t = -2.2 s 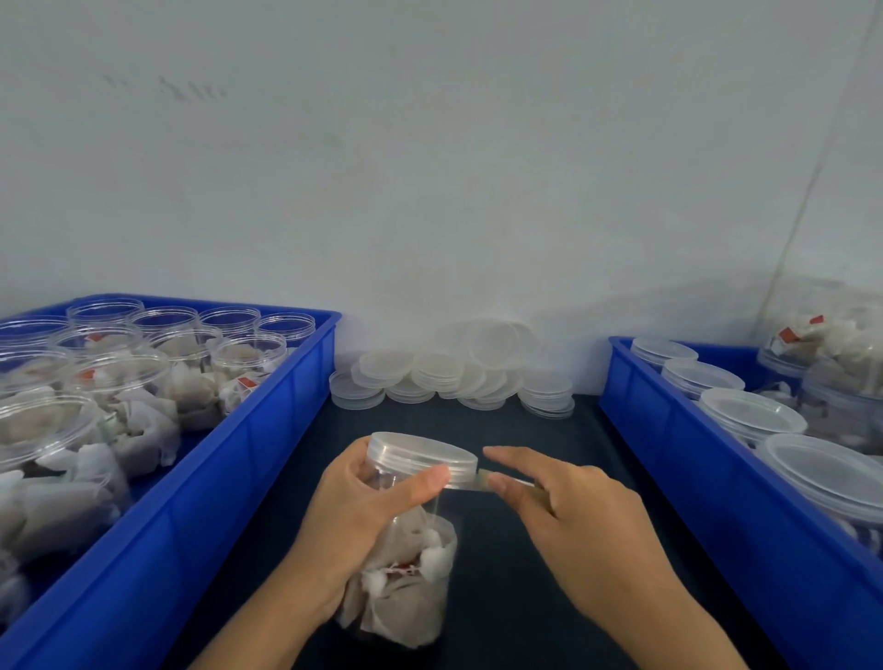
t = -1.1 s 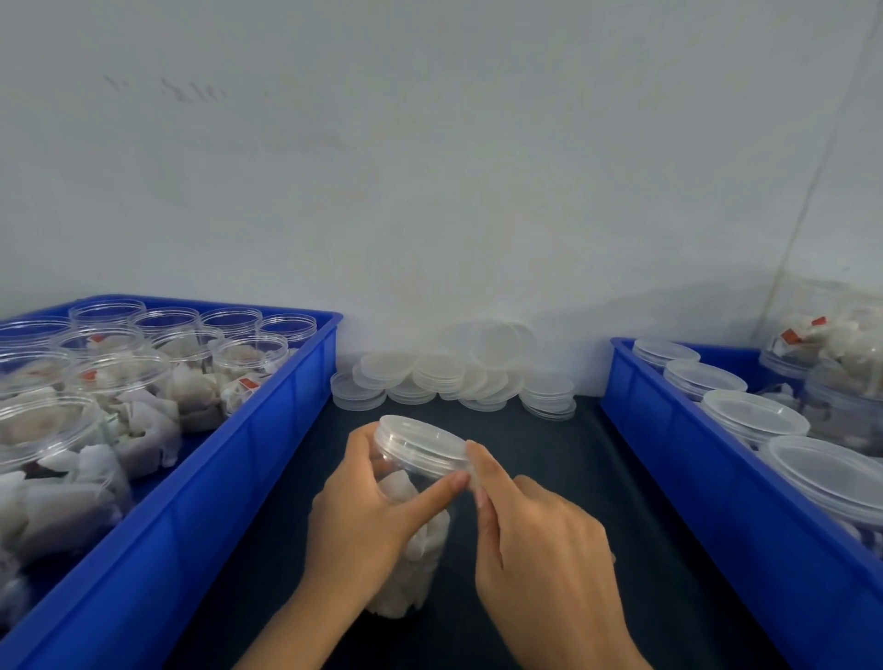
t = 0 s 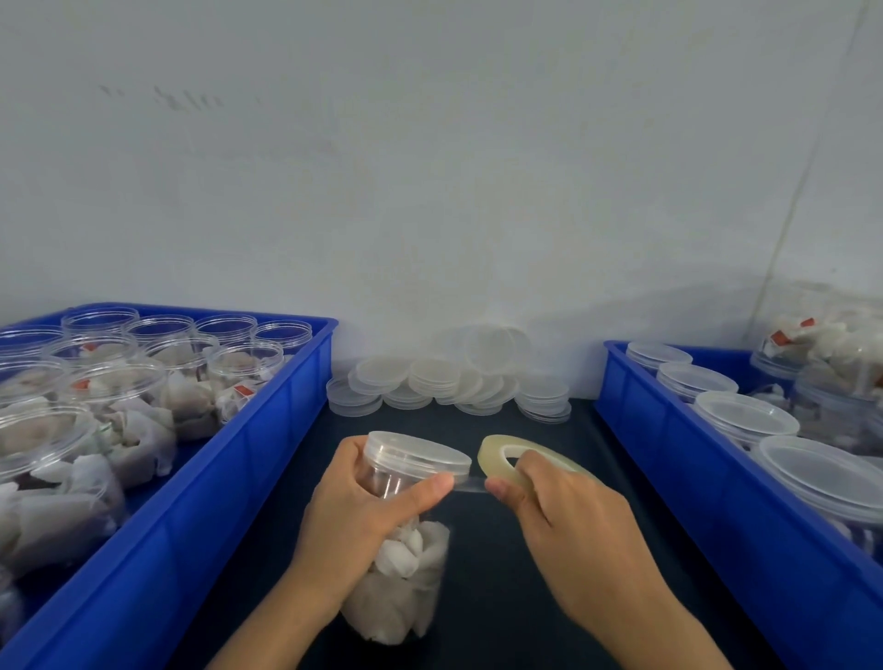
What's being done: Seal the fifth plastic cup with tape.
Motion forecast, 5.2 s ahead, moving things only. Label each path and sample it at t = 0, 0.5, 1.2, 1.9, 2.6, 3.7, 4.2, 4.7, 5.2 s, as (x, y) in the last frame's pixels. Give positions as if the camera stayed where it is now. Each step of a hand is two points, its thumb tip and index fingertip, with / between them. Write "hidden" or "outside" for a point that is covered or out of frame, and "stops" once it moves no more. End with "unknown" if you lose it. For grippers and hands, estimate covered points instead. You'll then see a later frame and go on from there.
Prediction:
lidded clear plastic cup of tea bags: (403, 536) (419, 551) (419, 544) (414, 522) (384, 522) (428, 526) (409, 548) (420, 555) (428, 556)
roll of clear tape: (531, 467) (513, 471) (528, 494) (504, 495) (480, 496) hidden (504, 488) (500, 486) (526, 484)
left hand: (452, 491)/(407, 446) (452, 499)/(438, 468) (455, 514)/(437, 457) (473, 491)/(403, 416) (418, 489)/(392, 434) (439, 465)/(401, 403) (442, 499)/(425, 440) (446, 496)/(422, 432) (476, 494)/(408, 430)
right hand: (485, 466)/(514, 498) (488, 474)/(509, 487) (487, 476)/(472, 428) (476, 480)/(480, 413) (447, 492)/(463, 428) (483, 473)/(481, 412) (485, 475)/(495, 400) (485, 469)/(470, 425) (473, 483)/(462, 417)

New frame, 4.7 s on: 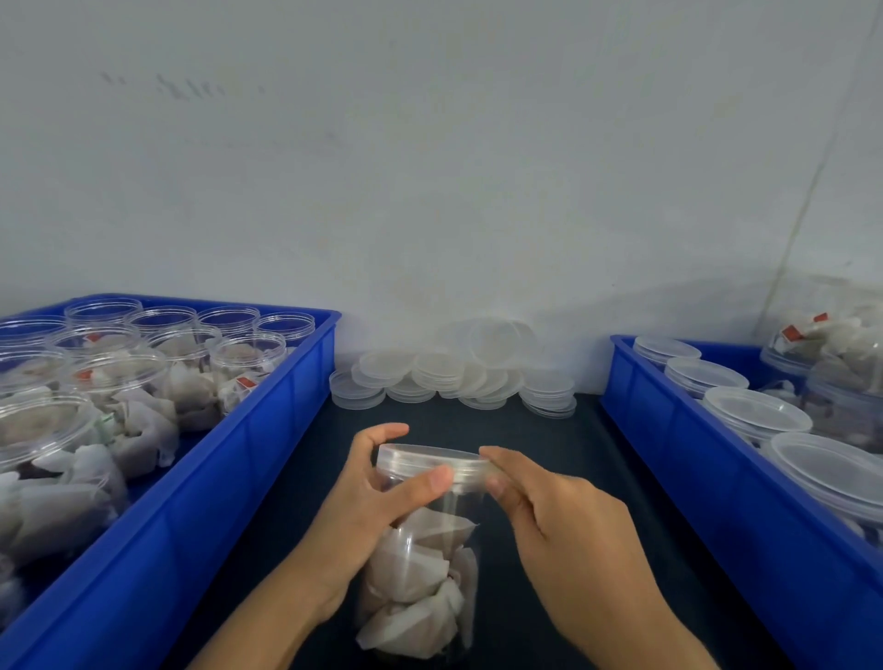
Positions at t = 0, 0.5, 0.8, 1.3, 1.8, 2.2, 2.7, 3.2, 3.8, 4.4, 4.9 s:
lidded clear plastic cup of tea bags: (422, 550) (430, 551) (424, 547) (410, 521) (422, 524) (428, 529) (425, 521) (421, 511) (382, 507) stops
roll of clear tape: (504, 481) (531, 479) (545, 490) (502, 491) (507, 479) (505, 478) (508, 475) (542, 501) (482, 471) (473, 463) (476, 472)
left hand: (449, 490)/(425, 426) (479, 489)/(410, 423) (475, 486)/(414, 414) (478, 514)/(411, 403) (504, 520)/(432, 416) (504, 525)/(434, 422) (509, 532)/(441, 422) (501, 529)/(438, 424) (448, 487)/(388, 397) (449, 486)/(392, 408) (441, 477)/(382, 407)
right hand: (489, 463)/(473, 419) (477, 477)/(466, 410) (474, 478)/(469, 406) (485, 483)/(495, 516) (500, 476)/(502, 496) (501, 487)/(508, 499) (495, 485)/(508, 484) (492, 505)/(491, 508) (462, 479)/(487, 513) (467, 466)/(481, 501) (469, 484)/(486, 514)

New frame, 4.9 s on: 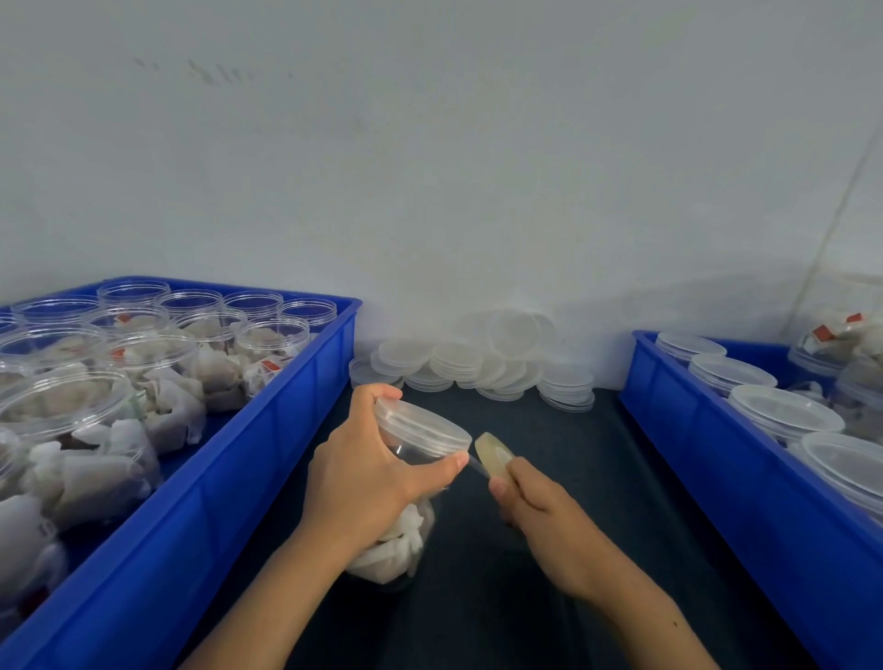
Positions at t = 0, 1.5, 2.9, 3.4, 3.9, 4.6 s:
lidded clear plastic cup of tea bags: (404, 490) (423, 495) (427, 499) (427, 498) (430, 499) (630, 397)
roll of clear tape: (498, 460) (490, 446) (535, 498) (533, 478) stops
left hand: (466, 462)/(407, 393) (496, 489)/(429, 401) (464, 481)/(408, 395) (459, 482)/(414, 409) (465, 487)/(418, 410) (754, 344)/(619, 288)
right hand: (491, 471)/(506, 502) (489, 472)/(487, 482) (486, 475)/(483, 470) (479, 437)/(469, 430) (486, 426)/(444, 429) (724, 303)/(682, 298)

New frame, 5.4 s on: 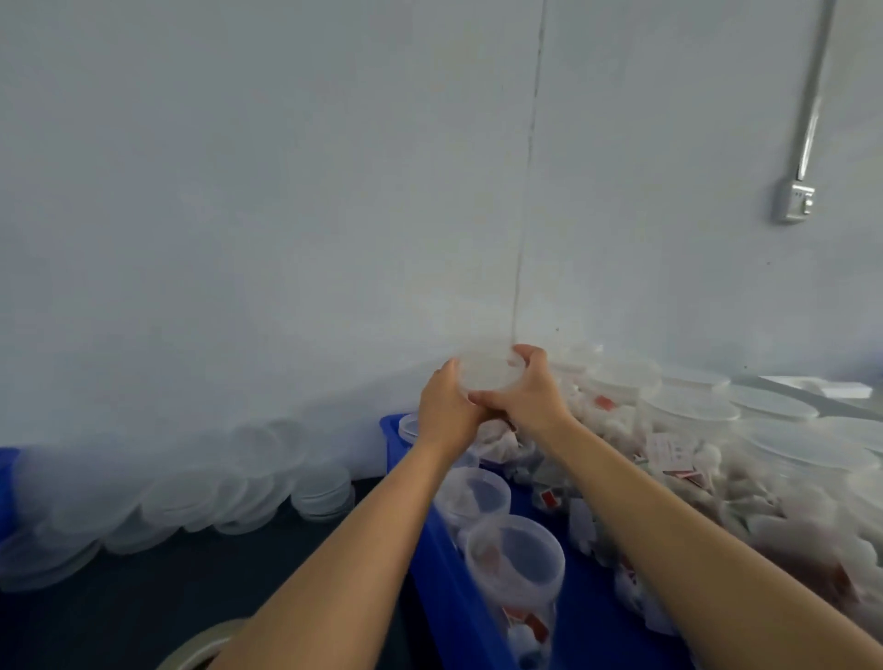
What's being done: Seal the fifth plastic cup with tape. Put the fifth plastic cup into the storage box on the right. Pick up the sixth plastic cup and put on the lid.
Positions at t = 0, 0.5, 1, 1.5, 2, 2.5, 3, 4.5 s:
lidded clear plastic cup of tea bags: (493, 401) (486, 435) (479, 439) (468, 428) stops
left hand: (504, 402)/(486, 374) (463, 430)/(466, 426) (475, 438)/(463, 429) (431, 436)/(422, 452) (88, 620)/(101, 621) outside outside (41, 655)/outside
right hand: (465, 390)/(514, 345) (464, 426)/(502, 398) (477, 436)/(498, 418) (474, 424)/(473, 417) (112, 573)/(73, 589) outside outside (24, 664)/(66, 595)

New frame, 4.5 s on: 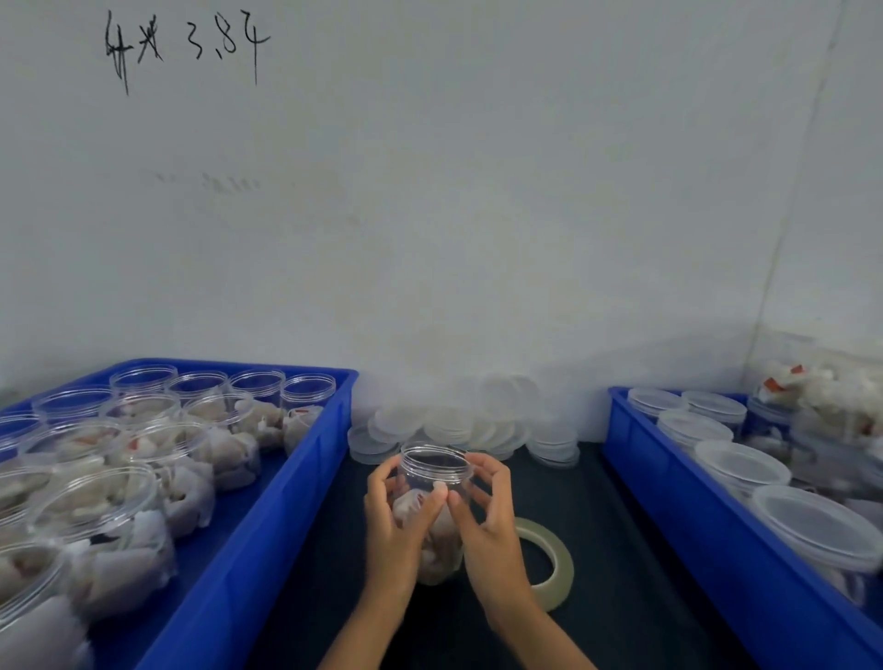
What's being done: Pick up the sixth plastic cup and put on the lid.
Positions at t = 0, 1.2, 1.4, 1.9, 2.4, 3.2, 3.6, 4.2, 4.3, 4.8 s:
clear plastic cup of tea bags: (433, 512) (435, 485) (434, 486) (437, 488) (452, 518) (441, 531) (440, 533) (451, 545) stops
translucent round plastic lid: (553, 434) (553, 434) (553, 436) (544, 422) (515, 495) (501, 514) (494, 520) (507, 535) stops
left hand: (447, 490)/(407, 451) (459, 513)/(411, 447) (458, 513)/(409, 449) (466, 521)/(416, 449) (475, 574)/(434, 470) (448, 548)/(434, 501) (423, 512)/(427, 502) (427, 525)/(437, 517) (428, 526)/(440, 516) (450, 521)/(435, 505)
right hand: (443, 492)/(459, 457) (535, 434)/(567, 408) (530, 442)/(566, 417) (525, 423)/(555, 406) (514, 490)/(496, 478) (498, 524)/(496, 470) (488, 542)/(486, 471) (481, 538)/(491, 464) (483, 537)/(490, 463) (492, 532)/(484, 477)

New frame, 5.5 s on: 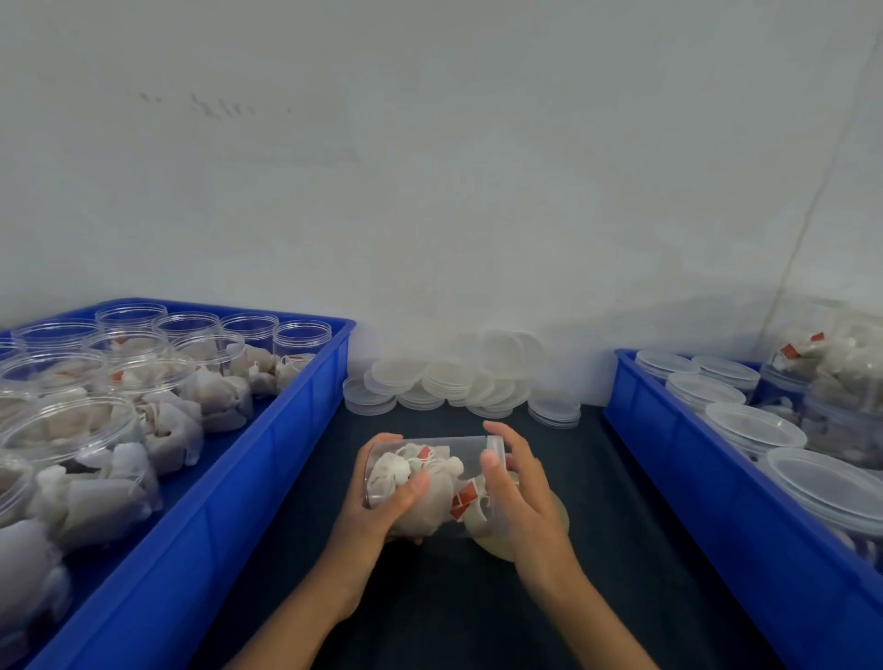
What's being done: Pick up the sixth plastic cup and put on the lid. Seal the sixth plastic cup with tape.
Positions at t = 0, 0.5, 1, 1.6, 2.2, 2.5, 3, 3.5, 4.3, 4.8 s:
roll of clear tape: (513, 532) (513, 532) (513, 532) (513, 532) (509, 502) (514, 496) (525, 499) (517, 503) (511, 507) (508, 509)
clear plastic cup of tea bags: (433, 486) (450, 482) (452, 492) (414, 461) (405, 471) (411, 473) stops
translucent round plastic lid: (497, 481) (518, 475) (514, 471) (414, 414) (403, 424) (411, 425) stops
left hand: (431, 478)/(412, 436) (461, 489)/(426, 431) (455, 477)/(433, 453) (458, 513)/(393, 458) (444, 514)/(378, 463) (434, 493)/(386, 463) (437, 469)/(408, 447) (489, 525)/(486, 505) (470, 519)/(475, 519) (466, 519)/(472, 525)
right hand: (487, 450)/(483, 415) (512, 435)/(503, 407) (509, 436)/(486, 439) (515, 438)/(507, 411) (502, 525)/(504, 530) (516, 503)/(507, 528) (502, 519)/(500, 536) (491, 530)/(474, 529) (481, 540)/(470, 539) (474, 539)/(471, 539)

